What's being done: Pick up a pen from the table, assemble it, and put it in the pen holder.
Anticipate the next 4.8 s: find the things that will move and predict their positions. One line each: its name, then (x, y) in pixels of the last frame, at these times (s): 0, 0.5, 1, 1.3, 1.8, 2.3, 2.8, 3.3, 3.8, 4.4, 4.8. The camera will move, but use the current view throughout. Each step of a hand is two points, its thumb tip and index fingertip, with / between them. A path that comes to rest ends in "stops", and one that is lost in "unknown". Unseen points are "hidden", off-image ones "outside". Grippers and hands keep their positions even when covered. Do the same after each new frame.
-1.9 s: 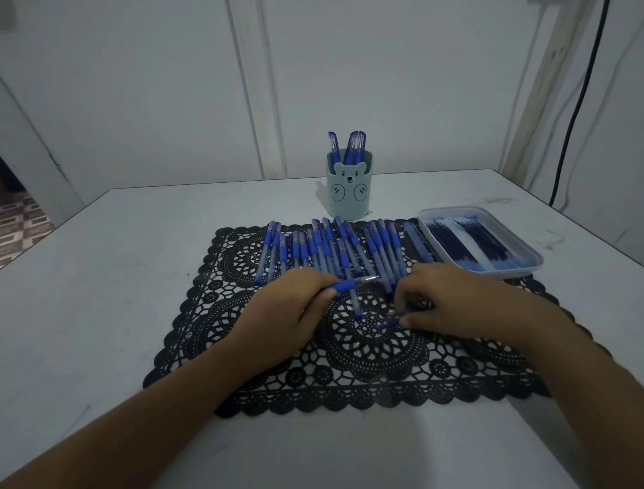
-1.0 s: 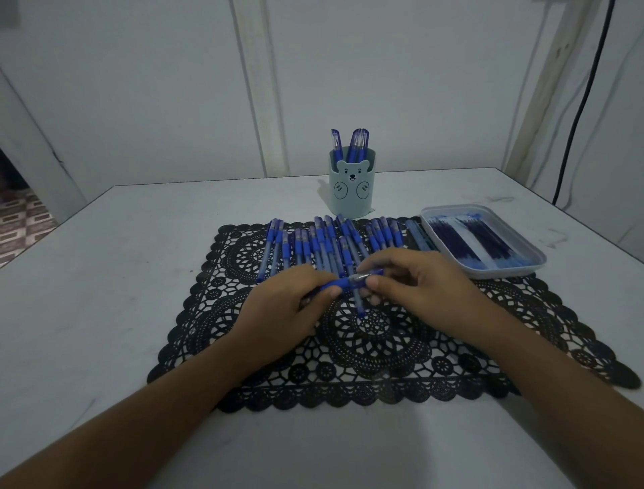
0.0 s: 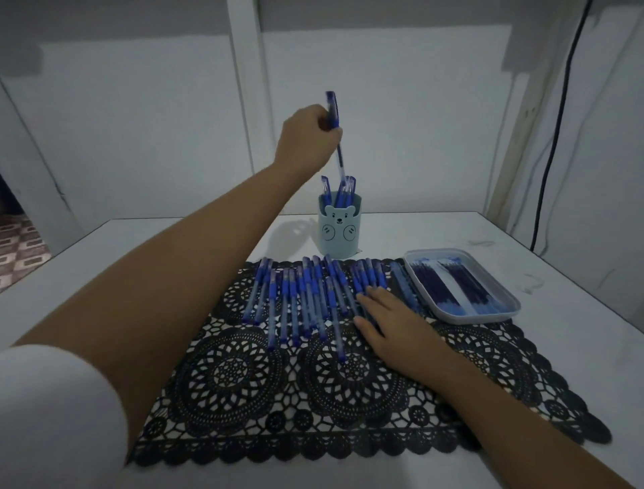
blue gel pen: (337, 141) (347, 174) (356, 206) stops
blue gel pen: (255, 290) (255, 290) (254, 288) (237, 294) (309, 320) (309, 334) (293, 306) (303, 318) (304, 327) stops
clear blue pen cap: (332, 106) (347, 151) (361, 190) stops
clear blue pen cap: (263, 266) (263, 266) (263, 266) (256, 272) (354, 316) (363, 310) (372, 305) (376, 345) stops
small silver pen tip: hidden hidden hidden hidden hidden hidden (341, 288) (357, 306) (356, 313) stops
left hand: (338, 126)/(336, 125) (316, 190)/(316, 188) (259, 291)/(248, 296) (236, 289)/(228, 299) (302, 311)/(312, 317) (315, 333)/(313, 333) (294, 302)/(293, 303) (306, 318)/(307, 312) (307, 321)/(315, 326) stops
right hand: (352, 313)/(353, 283) (351, 314)/(351, 284) (350, 316)/(350, 286) (351, 317)/(350, 286) (343, 322)/(342, 306) (330, 337)/(335, 339) (372, 302)/(362, 300) (361, 289)/(366, 317) (349, 308)/(351, 311) (348, 312)/(352, 309) (352, 309)/(352, 320)

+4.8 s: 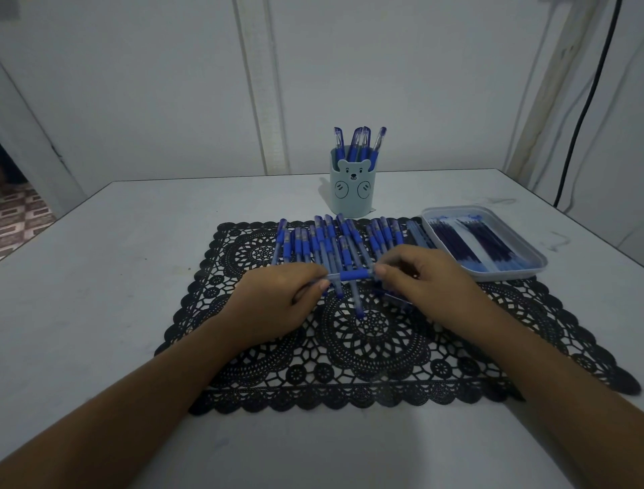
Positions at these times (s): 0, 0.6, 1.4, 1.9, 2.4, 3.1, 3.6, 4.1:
blue gel pen: (328, 277) (307, 254) (314, 262) (307, 253) (308, 256) (311, 257) stops
small silver pen tip: (376, 271) (388, 252) hidden hidden hidden hidden hidden hidden
empty clear pen refill: hidden hidden (379, 252) (431, 218) (435, 239) (429, 244) hidden hidden
dark blue ink refill: hidden hidden hidden hidden hidden (479, 238) (411, 201) (425, 223)
left hand: (326, 279)/(330, 280) (309, 256)/(313, 254) (317, 264)/(318, 258) (308, 258)/(311, 259) (309, 260)/(314, 258) (312, 263)/(316, 260) stops
right hand: (371, 265)/(372, 276) (388, 251)/(378, 243) (388, 241)/(385, 254) (492, 199)/(482, 204) (433, 236)/(443, 236) (479, 248)/(482, 258) (403, 228)/(395, 227) (403, 228)/(403, 230)

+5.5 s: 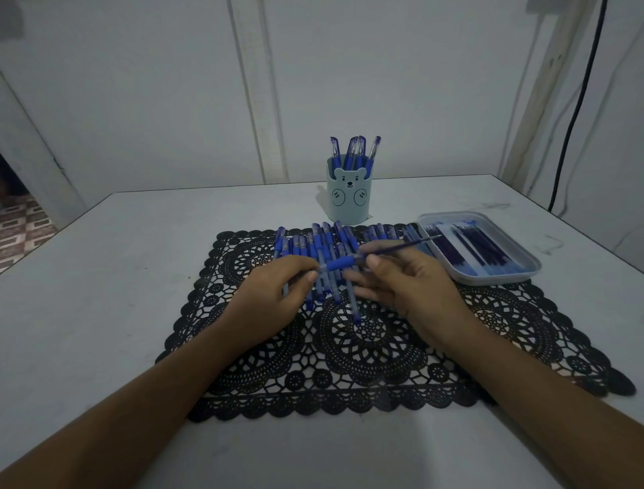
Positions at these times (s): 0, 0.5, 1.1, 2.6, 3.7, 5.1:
blue gel pen: (316, 269) (313, 265) (311, 264) (324, 276) (326, 280) (319, 261)
small silver pen tip: hidden hidden hidden (374, 269) (374, 276) (368, 246)
dark blue ink refill: (390, 249) (345, 254) (340, 255) hidden hidden hidden
right hand: (367, 261)/(358, 249) (377, 255)/(365, 255) (368, 276)/(366, 280) (373, 253)/(368, 280) (370, 262)/(376, 283) (373, 270)/(386, 285)

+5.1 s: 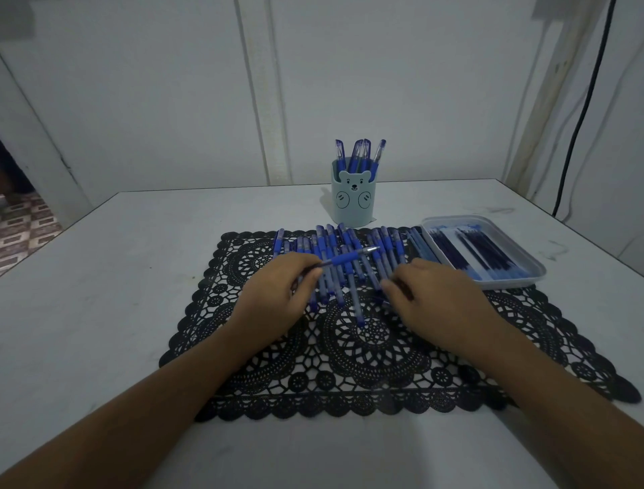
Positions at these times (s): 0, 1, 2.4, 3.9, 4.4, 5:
blue gel pen: (323, 263) (328, 270) (333, 285) hidden hidden hidden
blue gel pen: (278, 248) (278, 248) (278, 248) (278, 248) (267, 260) (326, 285)
clear blue pen cap: hidden (387, 261) (375, 283) hidden hidden hidden
clear blue pen cap: (280, 236) (280, 236) (280, 236) (280, 236) (287, 239) (325, 259)
small silver pen tip: (372, 249) (375, 262) hidden hidden hidden hidden
left hand: (320, 268)/(325, 265) (325, 274)/(329, 267) (332, 290)/(333, 274) (314, 166)/(309, 171) (275, 254)/(260, 261) (320, 292)/(319, 295)
right hand: (377, 273)/(390, 288) (386, 256)/(380, 262) (354, 289)/(353, 264) (346, 302)/(341, 269) (351, 300)/(341, 269) (342, 296)/(344, 270)

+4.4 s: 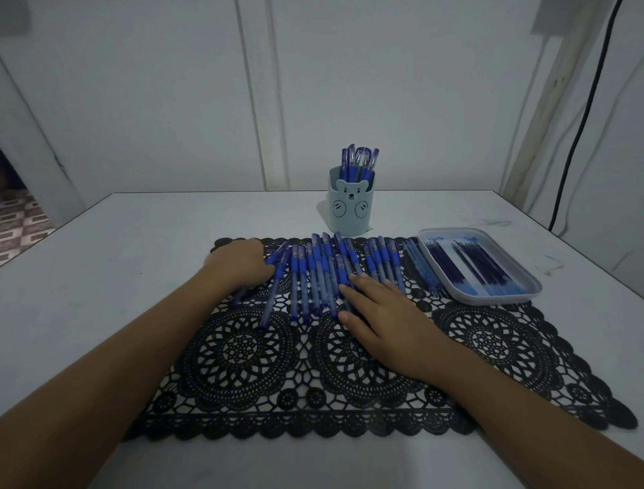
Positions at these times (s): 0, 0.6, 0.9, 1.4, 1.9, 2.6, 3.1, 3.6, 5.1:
blue gel pen: (257, 274) (315, 309) (313, 321) (292, 308) (297, 324) (303, 333) (298, 328) (291, 318) (293, 311)
clear blue pen cap: (281, 249) (317, 269) (337, 281) (377, 304) (401, 349) stops
small silver pen tip: hidden hidden hidden (341, 283) (359, 300) (356, 301) (354, 302) (375, 308) (381, 330)
left hand: (269, 262)/(253, 269) (313, 304)/(312, 306) (322, 310)/(319, 318) (301, 292)/(302, 291) (325, 307)/(316, 306) (327, 312)/(326, 312) (324, 309)/(324, 308) (312, 295)/(314, 301) (306, 294)/(304, 300)
right hand: (344, 314)/(336, 280) (335, 310)/(338, 282) (338, 317)/(344, 315) (375, 294)/(364, 282) (369, 276)/(376, 307) (349, 300)/(360, 321) (349, 297)/(352, 311) (365, 312)/(364, 310) (437, 256)/(439, 257)

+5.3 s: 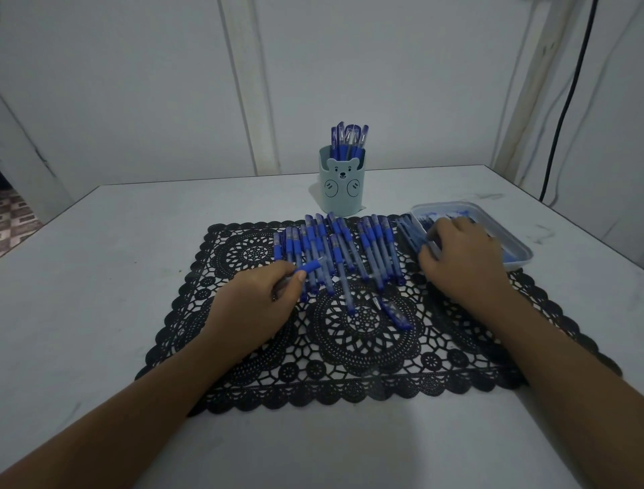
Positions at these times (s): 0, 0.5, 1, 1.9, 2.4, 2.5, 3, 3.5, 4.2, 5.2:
blue gel pen: (290, 273) (291, 276) (289, 275) (298, 280) (297, 281) (297, 282) (301, 285) (297, 275) (296, 281) (299, 283)
small silver pen tip: (377, 302) (377, 302) (377, 302) hidden hidden hidden hidden hidden (367, 281) hidden
dark blue ink refill: hidden hidden (460, 233) (405, 215) (399, 231) (402, 227) (397, 225) (378, 226) (335, 260) (336, 268)
left hand: (302, 270)/(301, 278) (305, 273)/(303, 279) (303, 272)/(302, 279) (307, 277)/(309, 282) (310, 278)/(315, 280) stops
right hand: (425, 244)/(432, 237) (459, 243)/(464, 246) (448, 245)/(468, 250) (374, 243)/(367, 239) (356, 255)/(355, 251) (356, 255)/(355, 251) (359, 256)/(350, 249) (360, 255)/(347, 238) (361, 279)/(358, 273) (363, 251)/(347, 241)

